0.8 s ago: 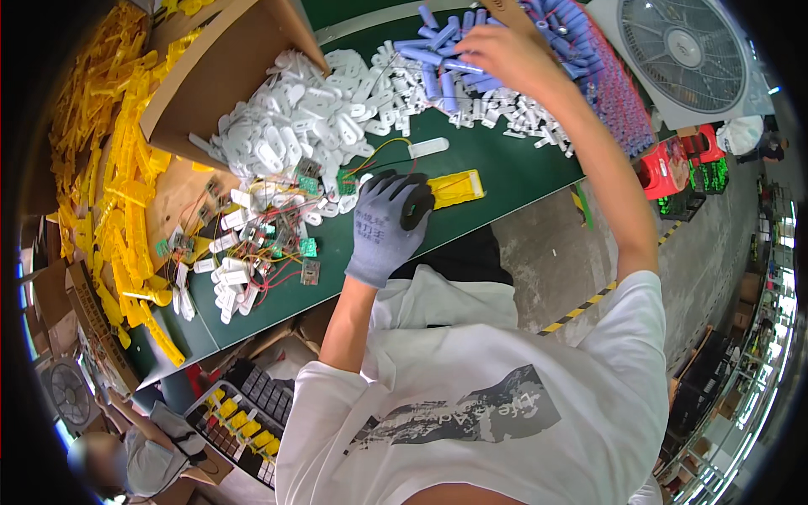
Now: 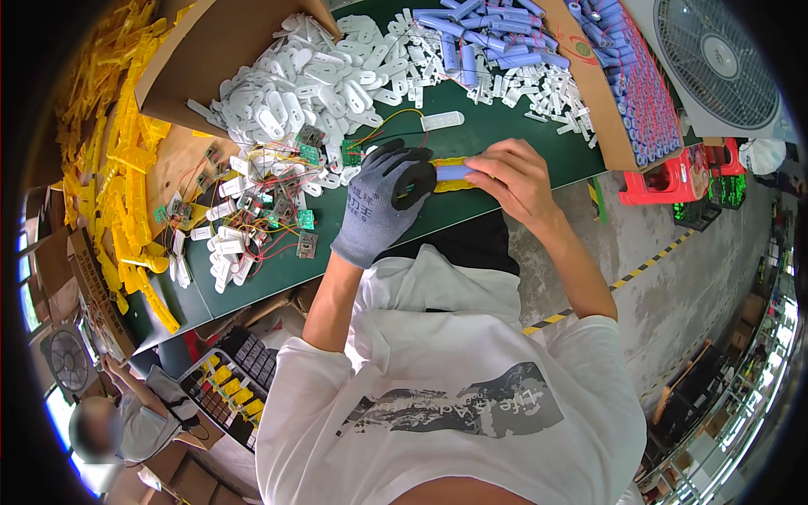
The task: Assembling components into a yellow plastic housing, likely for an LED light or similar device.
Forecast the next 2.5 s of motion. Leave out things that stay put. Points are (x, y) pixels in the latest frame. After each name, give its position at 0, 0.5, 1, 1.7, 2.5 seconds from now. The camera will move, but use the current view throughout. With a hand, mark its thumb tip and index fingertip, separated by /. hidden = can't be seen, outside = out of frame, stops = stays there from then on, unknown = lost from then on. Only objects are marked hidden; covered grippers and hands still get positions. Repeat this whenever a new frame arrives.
yellow plastic housing with circuit board: (442, 178) (438, 178) (425, 170) (351, 159) (396, 155)
purple cylindrical battery: (456, 172) (446, 178) (460, 179) (366, 193) hidden
small white plastic switch piece: hidden hidden hidden (406, 70) (422, 137)
left hand: (426, 188)/(427, 172) (423, 192)/(423, 172) (384, 258)/(333, 221) (361, 167)/(324, 127) (397, 154)/(382, 122)
right hand: (466, 182)/(471, 163) (460, 187)/(448, 174) (459, 205)/(454, 175) (407, 74)/(411, 61) (409, 154)/(411, 145)

